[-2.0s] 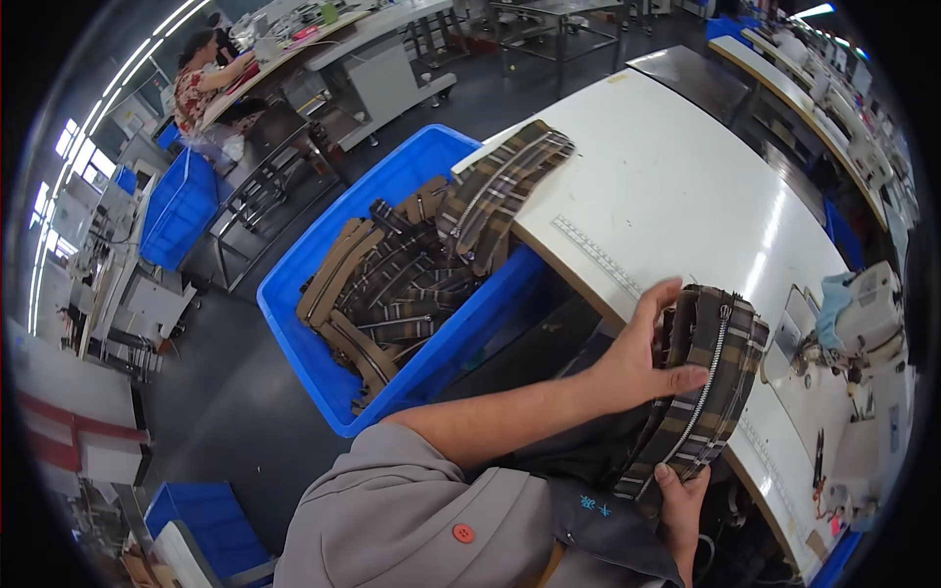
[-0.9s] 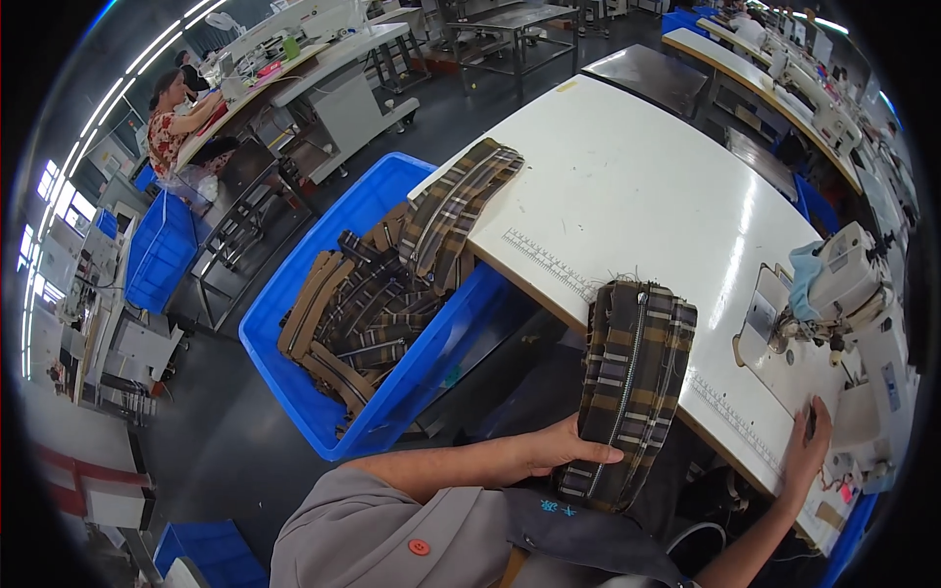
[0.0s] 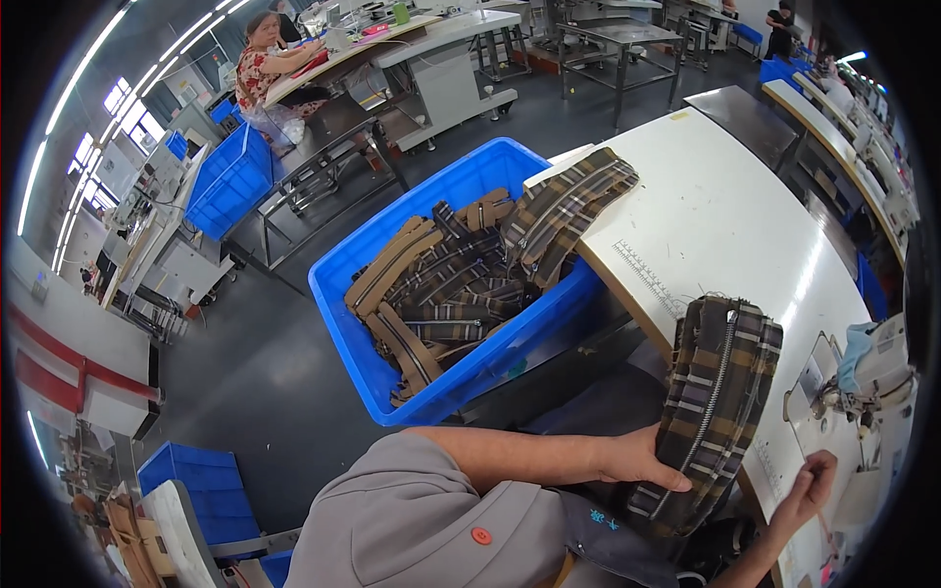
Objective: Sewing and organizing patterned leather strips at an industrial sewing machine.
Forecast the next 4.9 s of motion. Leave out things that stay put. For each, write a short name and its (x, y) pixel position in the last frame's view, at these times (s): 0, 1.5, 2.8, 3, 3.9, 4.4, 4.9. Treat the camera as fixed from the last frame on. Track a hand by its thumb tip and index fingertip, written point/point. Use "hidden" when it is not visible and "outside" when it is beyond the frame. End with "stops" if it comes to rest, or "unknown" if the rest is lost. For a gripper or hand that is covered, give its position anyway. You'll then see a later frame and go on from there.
stack of plaid zippered strips: (710, 412) (750, 378) (749, 324) (749, 325) (723, 307) (732, 310) (734, 310)
left hand: (689, 489)/(718, 448) (747, 418)/(763, 378) (755, 385)/(772, 308) (746, 390)/(772, 318) (719, 357)/(750, 283) stops
right hand: (809, 472)/(811, 472) (807, 329)/(794, 315) (805, 332)/(798, 335) (806, 334)/(813, 326) (788, 328)/(787, 332) (783, 332)/(785, 340) (785, 331)/(786, 346)

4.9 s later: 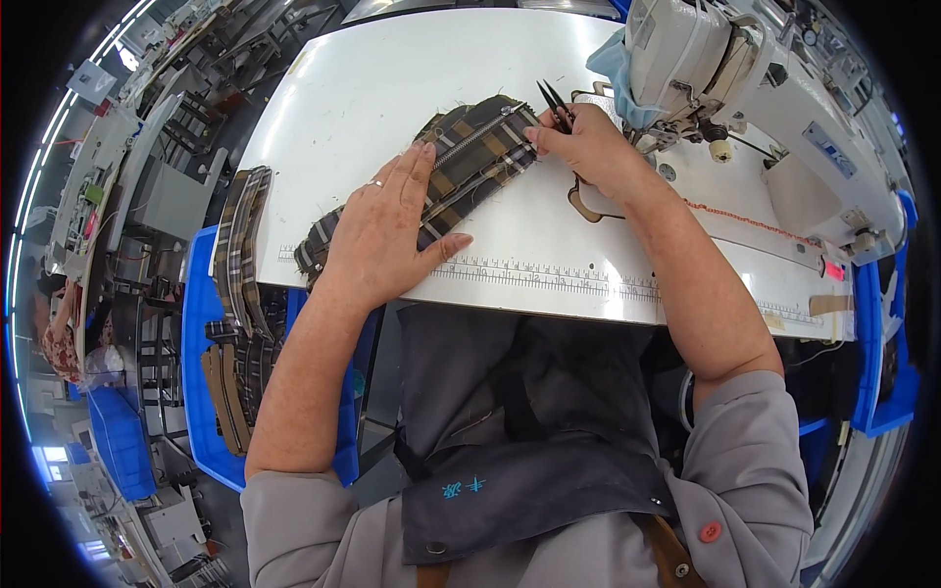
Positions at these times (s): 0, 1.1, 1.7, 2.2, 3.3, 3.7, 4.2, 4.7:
stack of plaid zippered strips: (434, 179) (435, 188) (435, 187) (422, 179) (417, 177) (416, 178) (418, 185) (417, 196)
black thread snips: (557, 109) (576, 104) (558, 112) (564, 106) (564, 104) (565, 105) (568, 105) (561, 109)
left hand: (467, 236)/(422, 147) (473, 232)/(426, 144) (468, 234)/(424, 144) (435, 193)/(393, 139) (431, 205)/(391, 138) (432, 208)/(390, 138) (436, 205)/(389, 138) (418, 199)/(369, 136)
right hand: (519, 135)/(540, 143) (534, 126)/(547, 137) (516, 136)/(538, 149) (515, 119)/(523, 132) (520, 115)/(525, 127) (520, 115)/(528, 127) (522, 117)/(528, 128) (523, 124)/(530, 133)

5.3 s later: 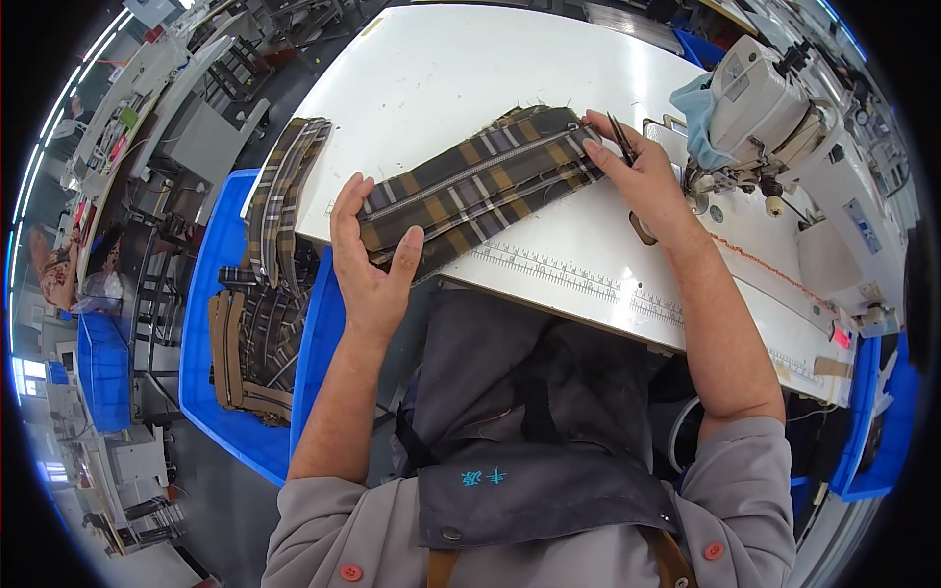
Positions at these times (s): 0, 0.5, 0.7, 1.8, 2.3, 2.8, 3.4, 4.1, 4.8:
stack of plaid zippered strips: (478, 188) (479, 189) (479, 189) (493, 193) (496, 216) (497, 224) (505, 236) (548, 305) (528, 315)
black thread snips: (623, 143) (619, 147) (620, 147) (785, 303) hidden hidden hidden (789, 319) (789, 319)
left hand: (419, 232)/(367, 182) (413, 238)/(374, 201) (417, 242)/(381, 206) (439, 259)/(399, 223) (399, 286)/(388, 267) (429, 285)/(450, 275) (459, 299)/(452, 263) (503, 404)/(507, 371) (532, 432)/(499, 347)
right hand: (588, 146)/(593, 118) (583, 154)/(585, 126) (583, 151)/(587, 123) (773, 297)/(790, 282) (794, 206)/(774, 231) (773, 193)/(771, 227) (732, 239)/(718, 275) (548, 336)/(534, 320) (539, 359)/(527, 339)

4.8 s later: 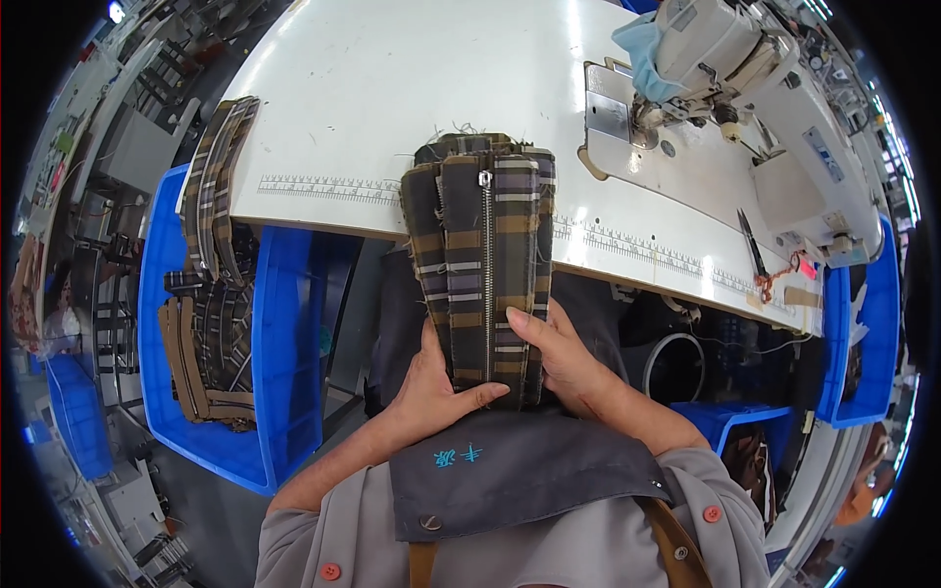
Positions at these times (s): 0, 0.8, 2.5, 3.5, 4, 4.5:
stack of plaid zippered strips: (482, 268) (483, 270) (539, 56) (594, 9) (571, 29) (532, 101)
left hand: (505, 390)/(456, 306) (506, 396)/(471, 323) (542, 186)/(527, 99) (611, 51)/outside (564, 97)/(545, 45) (502, 79)/(520, 99)
right hand: (501, 311)/(484, 293) (503, 308)/(485, 295) (495, 291)/(476, 233) (511, 149)/(517, 106) (497, 150)/(498, 110) (531, 104)/(510, 103)

